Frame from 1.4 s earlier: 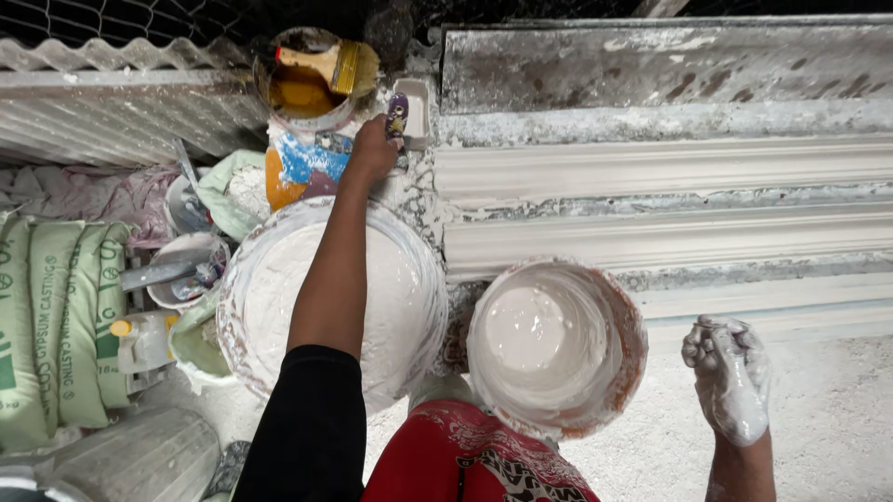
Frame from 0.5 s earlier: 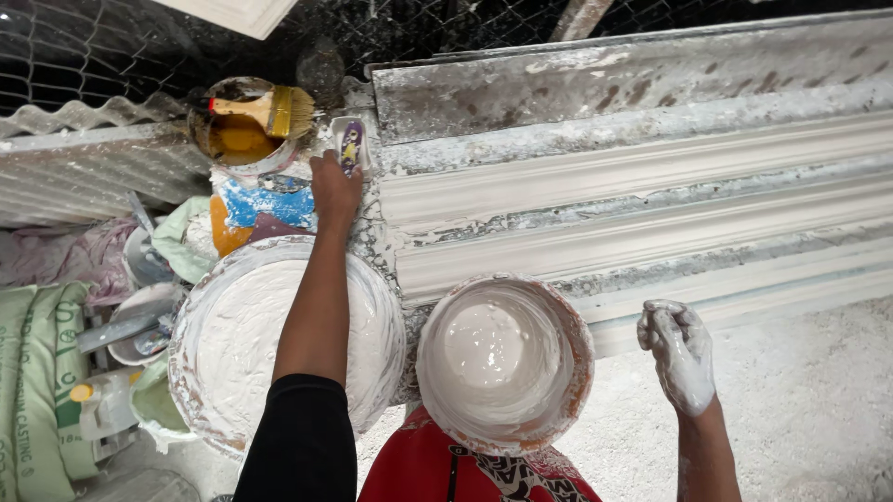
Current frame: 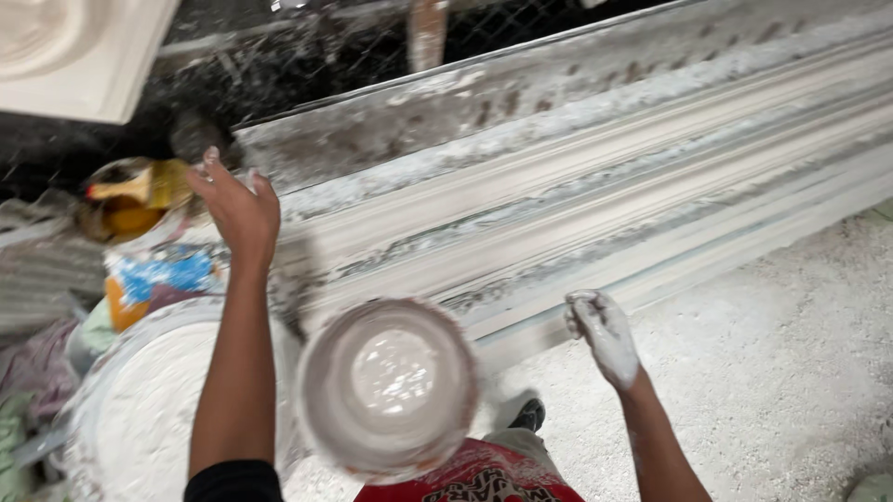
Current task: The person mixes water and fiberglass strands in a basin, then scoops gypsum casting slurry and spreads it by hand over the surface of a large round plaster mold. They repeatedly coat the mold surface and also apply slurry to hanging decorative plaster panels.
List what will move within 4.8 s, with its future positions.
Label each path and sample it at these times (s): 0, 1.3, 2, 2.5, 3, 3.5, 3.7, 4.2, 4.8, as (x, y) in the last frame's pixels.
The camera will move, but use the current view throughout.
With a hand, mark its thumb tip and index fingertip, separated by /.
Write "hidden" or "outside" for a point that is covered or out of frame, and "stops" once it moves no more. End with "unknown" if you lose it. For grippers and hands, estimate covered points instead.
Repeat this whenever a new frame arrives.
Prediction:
left hand: (255, 177)/(213, 149) (668, 177)/(661, 162) (687, 181)/(669, 174) (698, 177)/(678, 170) (700, 175)/(681, 165) (694, 181)/(675, 172) (693, 181)/(674, 172) (691, 185)/(672, 178) (691, 191)/(673, 183)
right hand: (580, 305)/(571, 300) outside outside outside outside outside outside outside outside

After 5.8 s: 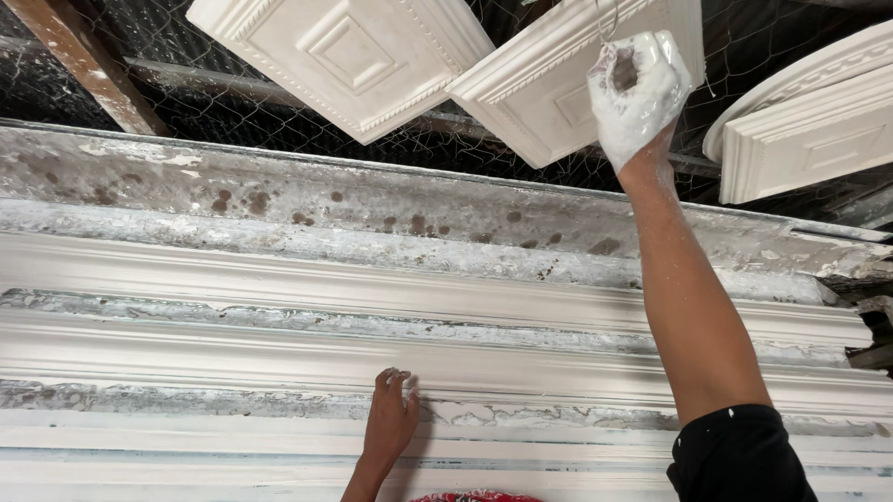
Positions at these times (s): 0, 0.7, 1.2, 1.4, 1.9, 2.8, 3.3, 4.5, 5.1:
thin bent wire: (606, 25) (587, 70) (570, 30) (561, 29) (534, 38) outside (545, 6) (274, 382) outside
left hand: (413, 392)/(407, 374) (417, 393)/(411, 373) (576, 49)/(558, 51) (571, 24)/(556, 53) (537, 41)/(533, 63) outside/(518, 26) (531, 5)/(530, 19) (265, 384)/(266, 378) outside
right hand: (603, 66)/(609, 71) (576, 114)/(587, 117) (535, 130)/(559, 123) (544, 133)/(563, 131) (560, 26)/(552, 30) outside/(557, 4) outside/(557, 1) (289, 358)/(288, 358) outside

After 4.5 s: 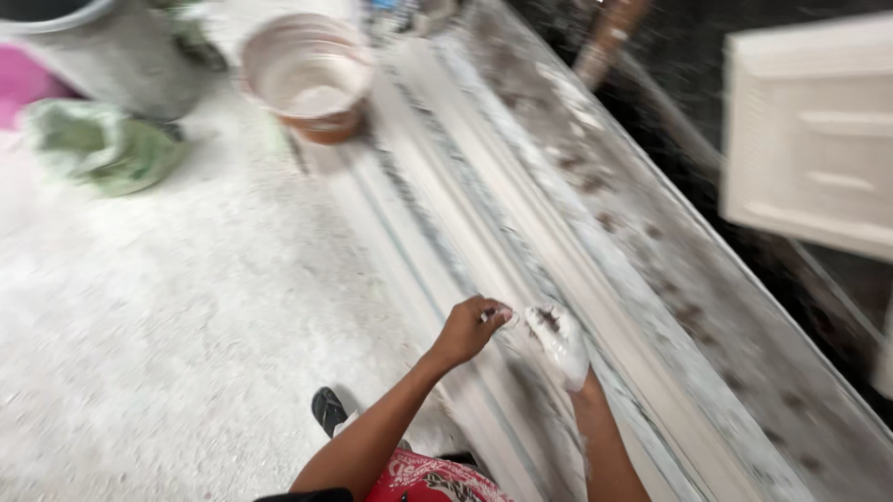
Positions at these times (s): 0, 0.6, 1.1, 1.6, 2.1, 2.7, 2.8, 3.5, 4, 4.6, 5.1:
thin bent wire: (508, 318) (224, 267) (194, 159) (229, 77) (254, 62) (248, 56) (245, 54) (250, 54) (262, 66) (264, 65) (296, 57)
left hand: (507, 313)/(506, 309) (211, 244)/(220, 248) (180, 145)/(184, 143) (224, 77)/(222, 84) (251, 58)/(250, 64) (244, 58)/(242, 63) (245, 60)/(242, 64) (248, 69)/(244, 68) (246, 70)/(242, 68) (244, 72)/(252, 65) (238, 73)/(264, 55)
right hand: (531, 314)/(528, 313) (234, 256)/(235, 254) (209, 167)/(205, 166) (248, 92)/(243, 86) (258, 78)/(263, 69) (250, 66)/(253, 56) (247, 59)/(248, 47) (249, 33)/(249, 38) (270, 63)/(279, 59) (272, 60)/(281, 58) (369, 32)/(367, 36)

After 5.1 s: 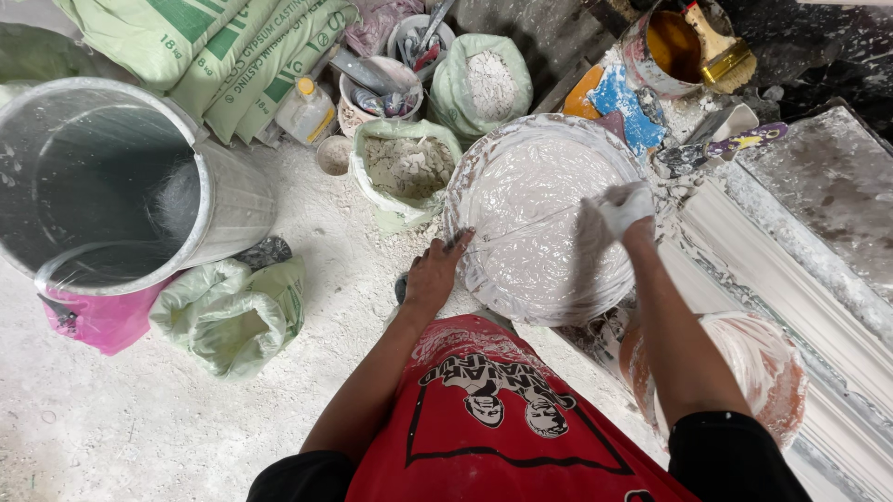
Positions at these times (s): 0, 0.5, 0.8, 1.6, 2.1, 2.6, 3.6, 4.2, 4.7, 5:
thin bent wire: (519, 229) (499, 237) (484, 246) (469, 250) (456, 254) (454, 258) (456, 264) (456, 258) (452, 246) (455, 256)
left hand: (445, 265)/(469, 230) (448, 266)/(460, 228) (447, 264)/(450, 222) (449, 259)/(433, 216) (450, 258)/(435, 214) (452, 260)/(437, 221) (451, 268)/(435, 228) (452, 262)/(432, 223) (455, 249)/(429, 211) (454, 254)/(434, 214)
right hand: (619, 173)/(619, 180) (550, 223)/(549, 200) (482, 280)/(489, 237) (488, 253)/(494, 240) (484, 271)/(481, 235) (509, 249)/(523, 213) (492, 278)/(496, 243) (495, 254)/(515, 217) (461, 243)/(458, 201) (467, 210)/(472, 169)

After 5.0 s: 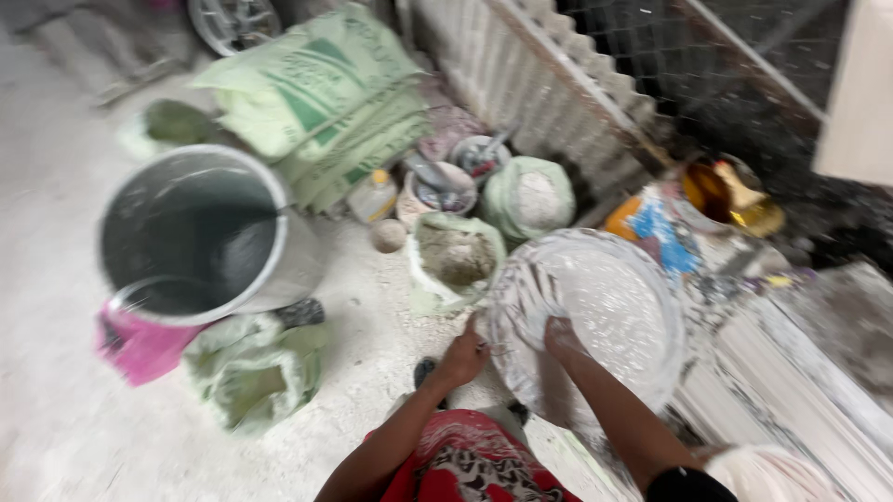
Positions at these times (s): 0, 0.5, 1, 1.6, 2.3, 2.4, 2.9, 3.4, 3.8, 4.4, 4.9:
thin bent wire: (490, 349) (494, 365) (497, 372) (497, 370) (494, 367) (494, 368) (495, 370) (495, 371) (496, 373) (497, 379) (495, 384)
left hand: (489, 347)/(475, 306) (487, 372)/(473, 331) (489, 378)/(473, 339) (488, 377)/(472, 337) (484, 375)/(470, 335) (485, 376)/(472, 335) (484, 378)/(470, 337) (483, 377)/(470, 336) (483, 379)/(470, 339) (486, 386)/(470, 348) (485, 386)/(470, 346)
right hand: (508, 308)/(517, 272) (566, 266)/(605, 243) (618, 329)/(663, 324) (630, 319)/(678, 316) (541, 353)/(565, 325) (536, 360)/(556, 330) (556, 347)/(591, 329) (549, 365)/(585, 344) (521, 397)/(527, 363) (522, 406)/(528, 368) (492, 406)/(521, 366)

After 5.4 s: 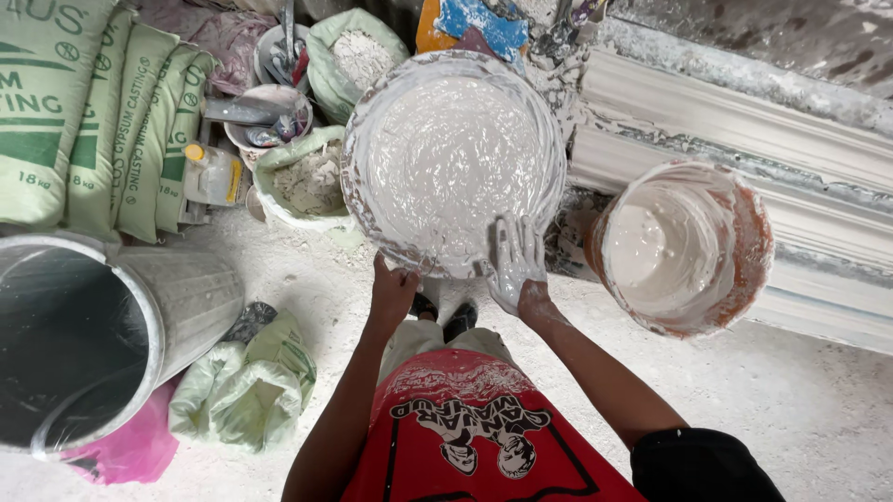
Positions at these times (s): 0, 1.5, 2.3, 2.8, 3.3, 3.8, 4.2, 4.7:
left hand: (415, 273)/(376, 250) (432, 276)/(418, 257) (432, 272)/(415, 250) (429, 267)/(410, 248) (367, 229)/(362, 219) (459, 235)/(460, 216) (609, 271)/(576, 259) (608, 264)/(564, 236)
right hand: (485, 265)/(504, 222) (467, 180)/(454, 197) (458, 265)/(455, 235) (449, 266)/(445, 240) (463, 175)/(462, 179) (712, 211)/(702, 197) (602, 225)/(610, 222) (621, 263)/(607, 240)

